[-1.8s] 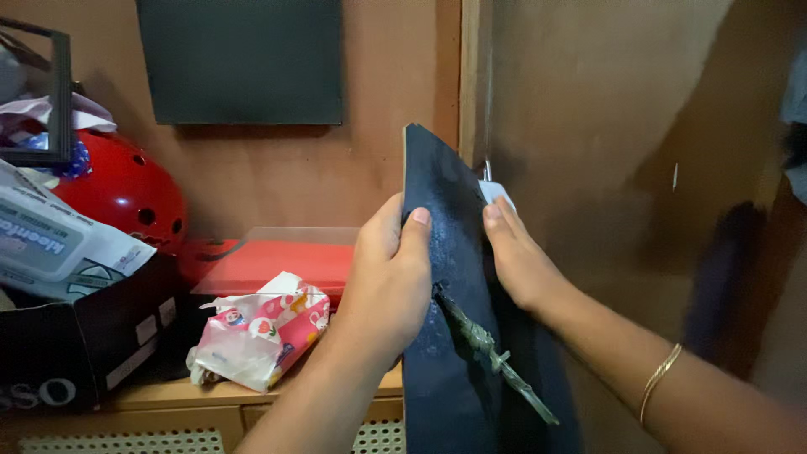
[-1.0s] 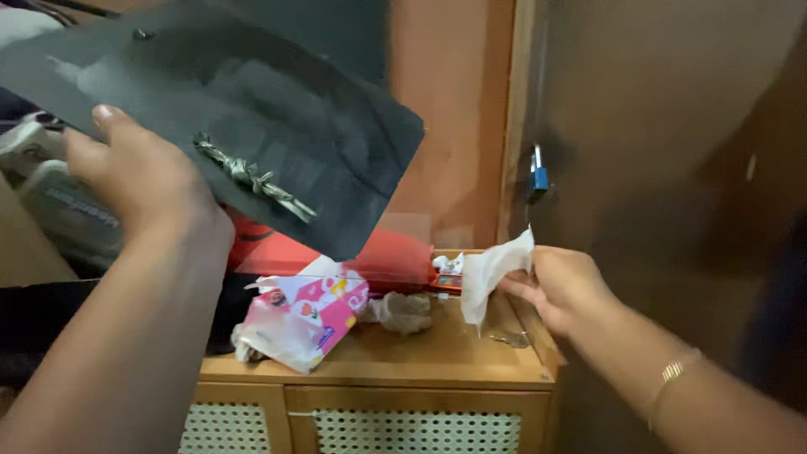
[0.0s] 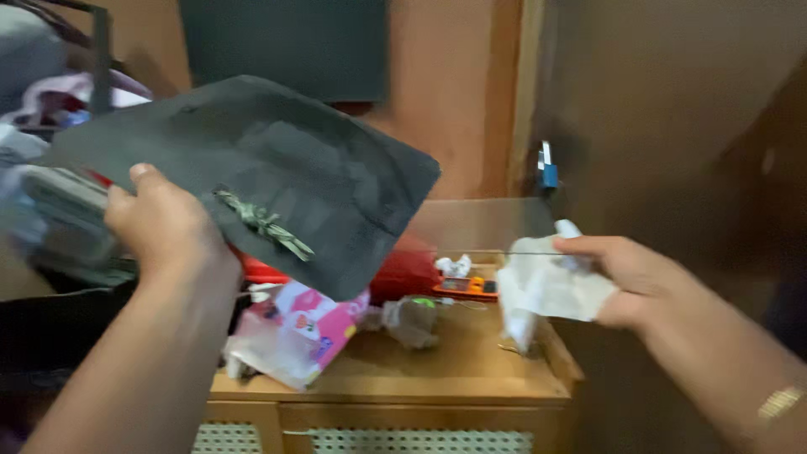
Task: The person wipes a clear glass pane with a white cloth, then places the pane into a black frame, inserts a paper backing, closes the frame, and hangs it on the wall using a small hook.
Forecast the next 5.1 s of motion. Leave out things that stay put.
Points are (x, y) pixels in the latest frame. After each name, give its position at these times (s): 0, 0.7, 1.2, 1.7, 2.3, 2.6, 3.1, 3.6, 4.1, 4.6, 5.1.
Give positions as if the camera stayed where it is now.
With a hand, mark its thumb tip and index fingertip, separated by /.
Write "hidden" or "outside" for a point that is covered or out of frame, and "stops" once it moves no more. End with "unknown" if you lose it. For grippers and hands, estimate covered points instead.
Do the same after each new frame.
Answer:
black frame backing board: (258, 177) (339, 244) (374, 276) stops
white cloth wipe: (549, 284) (738, 321) (716, 348) outside (665, 270) (635, 252) (537, 207) (499, 243) (466, 191) (441, 201) (460, 256)
clear glass pane: (460, 227) (629, 218) (591, 242) (637, 265) outside hidden hidden (677, 316) (665, 315) (612, 288) (573, 258)
left hand: (133, 165)/(151, 153) (307, 230)/(261, 256) (398, 189)/(408, 234) (404, 211)/(466, 221) (449, 237)/(518, 251) (478, 244)/(540, 270) (499, 237)/(549, 275) (418, 196)/(484, 223) (408, 195)/(478, 239) (394, 204)/(450, 231) (385, 203)/(434, 228)
right hand: (559, 245)/(542, 250) (785, 275)/(756, 283) (742, 293)/(697, 296) outside (665, 268)/(666, 248) (598, 268)/(654, 208) (539, 232)/(543, 206) (480, 332)/(478, 244) (472, 277)/(458, 184) (466, 289)/(456, 219) (503, 341)/(493, 261)

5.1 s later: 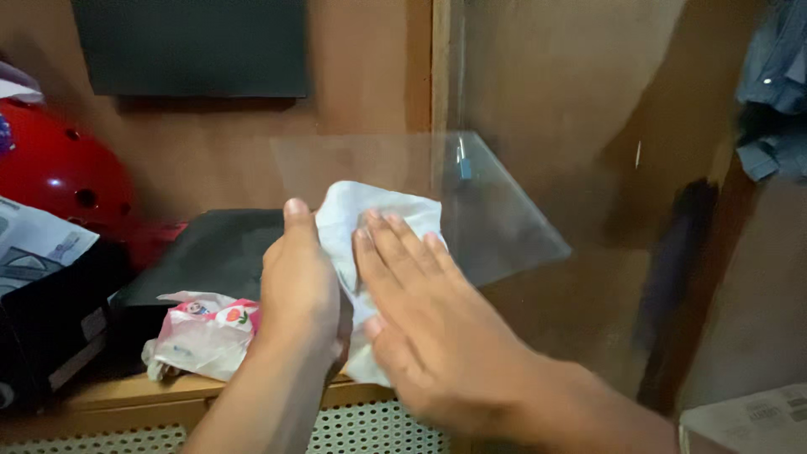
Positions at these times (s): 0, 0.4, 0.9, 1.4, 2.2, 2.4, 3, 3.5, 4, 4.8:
white cloth wipe: (366, 240) (461, 208) (495, 205) (490, 129) (497, 160) (492, 185) (501, 205) (509, 192) (512, 189) (524, 235)
clear glass pane: (416, 221) (392, 202) (394, 205) (429, 225) (434, 217) (377, 191) (363, 179) (358, 178) (368, 152) (361, 161)
left hand: (290, 191)/(347, 216) (278, 190)/(345, 189) (294, 188)/(358, 182) (332, 200)/(397, 198) (321, 184)/(388, 189) (262, 170)/(337, 177) (223, 189)/(303, 172) (218, 191)/(295, 168) (232, 164)/(312, 140) (218, 175)/(301, 148)
right hand: (408, 317)/(396, 243) (443, 272)/(453, 220) (459, 227)/(467, 206) (467, 127)/(499, 116) (517, 130)/(502, 157) (506, 162)/(487, 182) (522, 184)/(489, 189) (545, 162)/(489, 167) (529, 168)/(471, 177) (575, 215)/(530, 191)

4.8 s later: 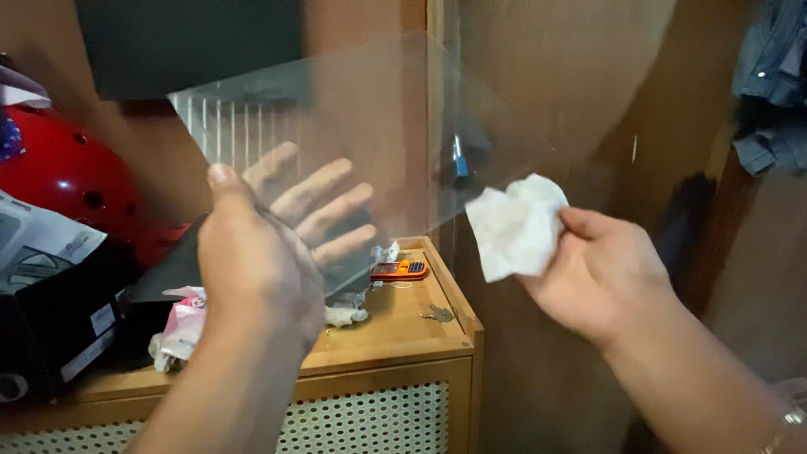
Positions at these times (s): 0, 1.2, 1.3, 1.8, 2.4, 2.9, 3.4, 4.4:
white cloth wipe: (517, 227) (382, 262) (386, 262) (398, 229) (371, 223) (371, 248) (364, 245) (307, 175)
clear glass pane: (353, 158) (390, 131) (388, 112) (379, 91) (426, 109) (385, 151) (383, 160) (397, 235)
left hand: (213, 173)/(295, 147) (267, 143)/(347, 139) (302, 160)/(365, 173) (358, 187)/(401, 193) (305, 210)/(346, 198) (310, 200)/(347, 206) (311, 215)/(339, 213) (262, 119)/(306, 134)
right hand: (566, 206)/(522, 184) (387, 224)/(365, 223) (390, 215)/(367, 209) (473, 124)/(464, 123) (541, 137)/(518, 131) (472, 174)/(454, 174) (458, 186)/(445, 190) (500, 256)/(497, 274)

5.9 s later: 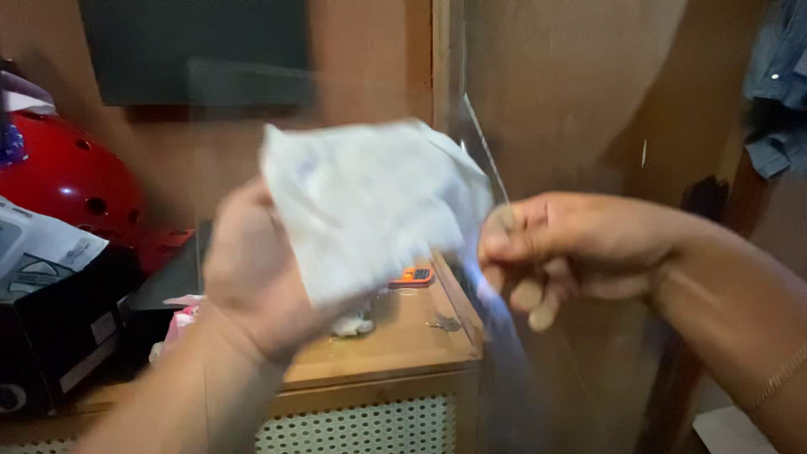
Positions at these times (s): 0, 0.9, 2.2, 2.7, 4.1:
white cloth wipe: (372, 204) (375, 257) (409, 257) (388, 231) (361, 214)
clear glass pane: (366, 240) (369, 251) (411, 266) (395, 275) (386, 302)
left hand: (299, 152)/(388, 130) (313, 217)/(394, 190) (408, 280)/(386, 218) (405, 308)/(395, 209) (391, 242)/(372, 191)
right hand: (499, 243)/(498, 265) (488, 232)/(487, 248) (484, 213)/(458, 225) (461, 220)/(442, 233) (443, 245)/(428, 270)

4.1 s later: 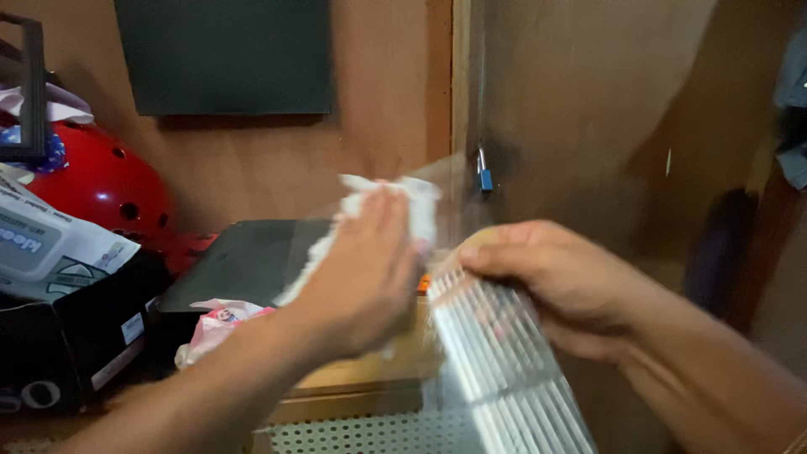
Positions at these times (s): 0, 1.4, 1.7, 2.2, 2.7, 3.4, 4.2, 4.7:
white cloth wipe: (385, 221) (382, 266) (353, 262) (338, 258) (320, 258) (353, 242) (330, 218) (384, 319)
clear glass pane: (410, 309) (478, 330) (438, 317) (446, 282) (449, 282) (477, 265) (456, 260) (526, 241)
left hand: (414, 249)/(395, 199) (382, 184)/(388, 207) (337, 175)/(341, 227) (279, 169)/(307, 202) (265, 171)/(304, 202) (330, 187)/(352, 210) (336, 174)/(355, 193) (365, 264)/(385, 271)
right hand: (467, 253)/(451, 277) (478, 259)/(456, 292) (494, 245)/(469, 281) (509, 230)/(486, 252) (516, 227)/(493, 254) (557, 195)/(525, 221) (546, 208)/(521, 236) (611, 174)/(577, 192)

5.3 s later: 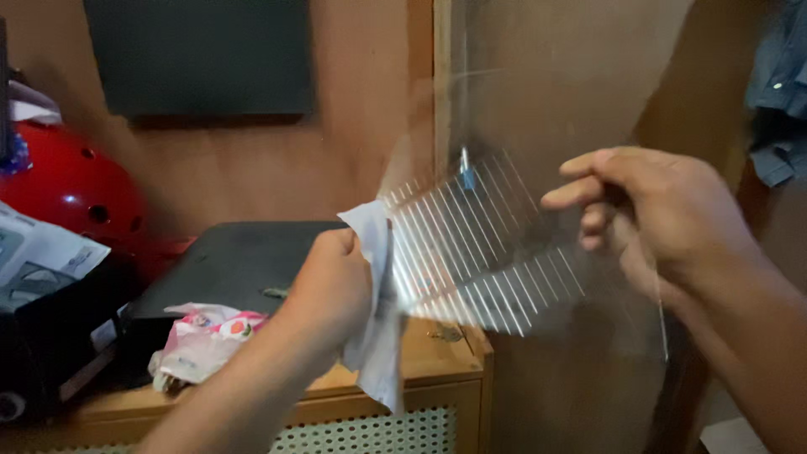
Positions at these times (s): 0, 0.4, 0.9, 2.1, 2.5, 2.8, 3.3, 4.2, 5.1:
white cloth wipe: (376, 296) (356, 247) (365, 211) (406, 251) (289, 254) (323, 292) (280, 210) (337, 204) (385, 234)
clear glass pane: (517, 221) (499, 190) (483, 170) (464, 124) (460, 214) (464, 257) (478, 231) (473, 239) (489, 240)
left hand: (355, 250)/(376, 258) (327, 235)/(344, 239) (333, 198)/(365, 204) (361, 194)/(391, 204) (284, 211)/(312, 235) (340, 222)/(356, 263) (262, 157)/(305, 178) (292, 156)/(334, 175) (359, 200)/(382, 226)
right hand: (600, 157)/(568, 173) (606, 144)/(576, 153) (597, 156)/(575, 147) (601, 145)/(546, 143) (602, 92)/(622, 49) (539, 190)/(523, 191) (549, 137)/(539, 156) (553, 145)/(544, 164) (556, 130)/(542, 145)

